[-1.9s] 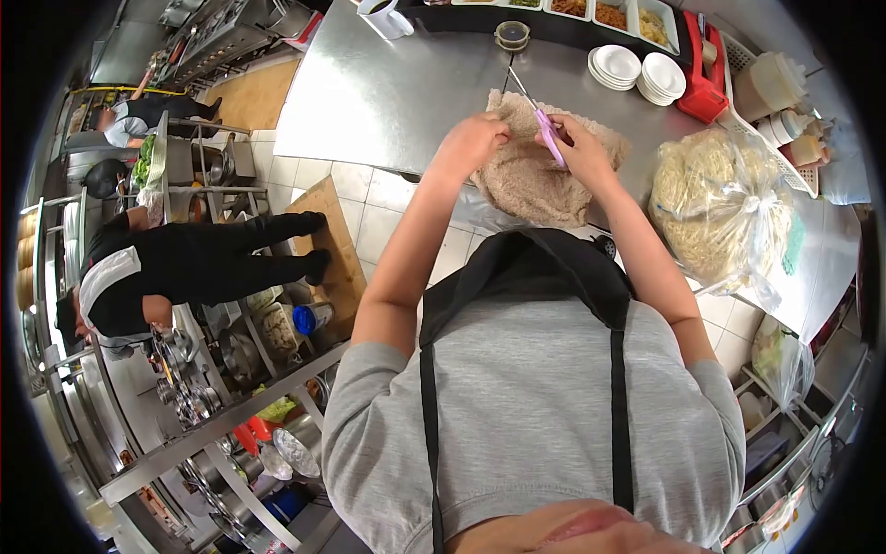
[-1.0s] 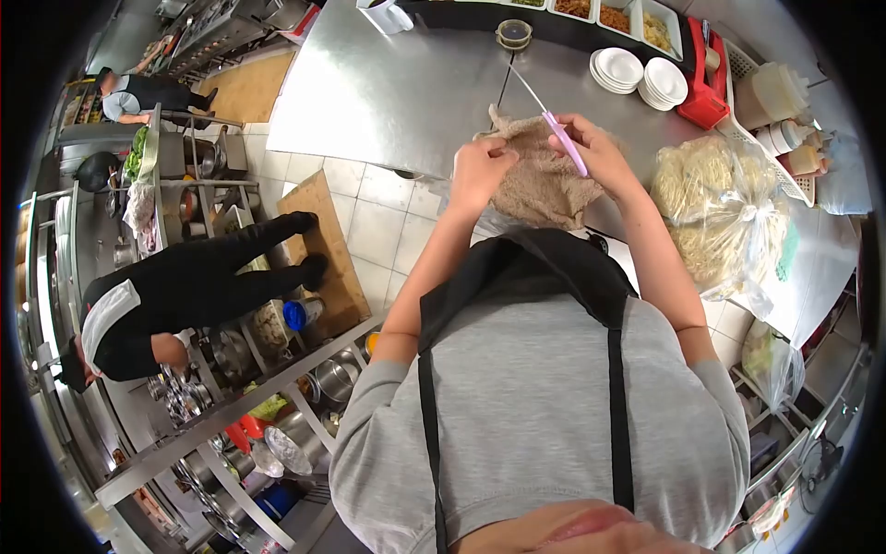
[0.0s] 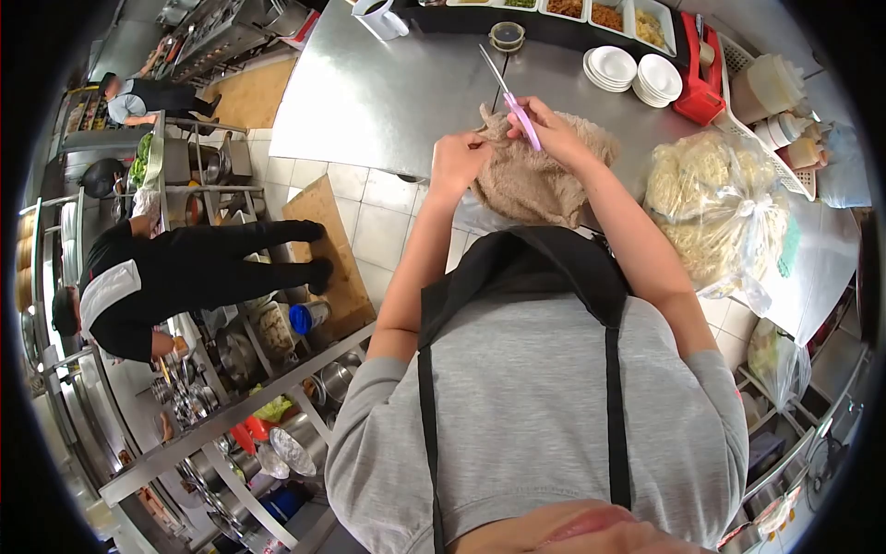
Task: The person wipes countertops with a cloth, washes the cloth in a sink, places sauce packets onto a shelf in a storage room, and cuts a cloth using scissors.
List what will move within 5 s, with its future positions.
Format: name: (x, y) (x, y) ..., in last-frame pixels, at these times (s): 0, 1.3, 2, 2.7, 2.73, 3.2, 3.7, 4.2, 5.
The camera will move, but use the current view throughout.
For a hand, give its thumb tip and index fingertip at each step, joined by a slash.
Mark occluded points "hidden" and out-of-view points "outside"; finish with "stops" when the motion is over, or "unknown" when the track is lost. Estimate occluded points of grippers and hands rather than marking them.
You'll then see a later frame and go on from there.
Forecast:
pink-handled scissors: (514, 104) (505, 158) (523, 129) (533, 87) stops
beige cloth: (537, 172) (535, 173) (516, 173) (516, 173) (516, 173) (512, 178) (515, 166) (536, 163) (643, 264)
left hand: (489, 142)/(485, 141) (476, 147)/(477, 150) (431, 286)/(427, 290) (440, 311)/(428, 310) (438, 310)/(431, 310) (401, 218)/(379, 210) (490, 133)/(489, 131) (518, 168)/(527, 149) (627, 235)/(624, 229)
right hand: (510, 110)/(509, 104) (502, 164)/(501, 167) (526, 142)/(526, 125) (535, 89)/(539, 88) (535, 92)/(538, 92) (478, 142)/(480, 127) (506, 121)/(503, 103) (533, 123)/(531, 106) (639, 208)/(655, 206)

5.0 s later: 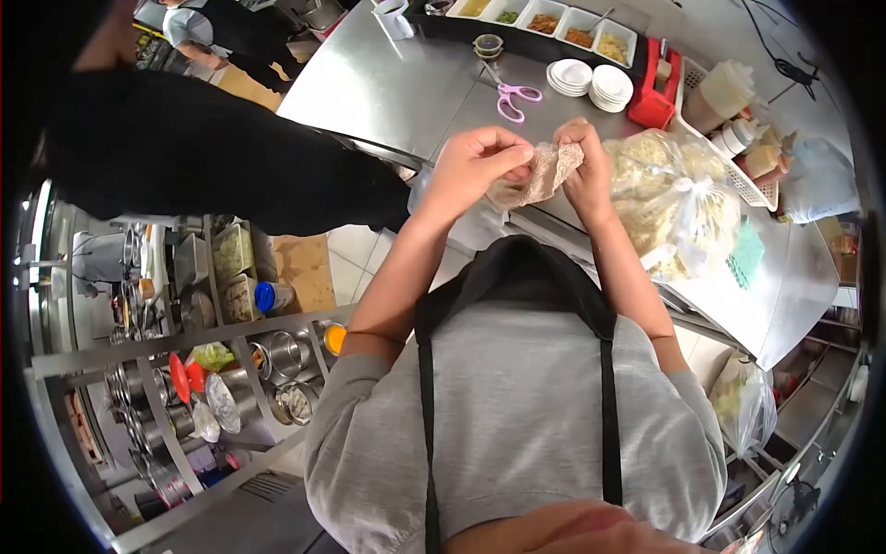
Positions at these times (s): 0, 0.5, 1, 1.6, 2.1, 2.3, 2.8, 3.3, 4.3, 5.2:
pink-handled scissors: (507, 93) (507, 93) (507, 93) (507, 93) (507, 93) (507, 93) (507, 93) (507, 93) (497, 95) outside
beige cloth: (543, 173) (574, 326) (517, 410) (511, 428) (546, 405) (582, 382) (548, 301) (517, 244) (428, 125) (429, 101)
left hand: (527, 148)/(529, 150) (545, 299)/(543, 290) (497, 398)/(497, 395) (435, 411)/(429, 403) (538, 410)/(508, 370) (507, 381)/(516, 350) (456, 294)/(473, 277) (421, 252)/(416, 225) (417, 97)/(408, 82) (451, 109)/(442, 79)
right hand: (552, 146)/(563, 140) (563, 284)/(583, 276) (508, 379)/(517, 375) (519, 405)/(514, 397) (542, 414)/(531, 404) (605, 384)/(596, 355) (597, 296)/(586, 260) (601, 213)/(607, 181) (492, 120)/(504, 89) outside

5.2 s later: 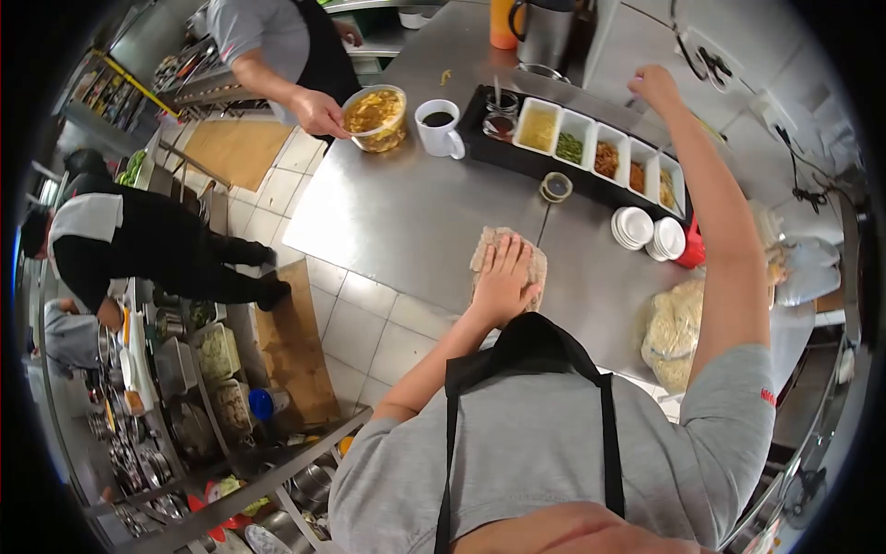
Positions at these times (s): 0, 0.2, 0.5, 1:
left hand: (538, 283)/(525, 243) (474, 233)/(465, 213) (365, 145)/(363, 150) (363, 138)/(365, 145)
right hand: (629, 77)/(637, 79) (629, 69)/(635, 60) (612, 66)/(609, 56) (499, 303)/(492, 275)

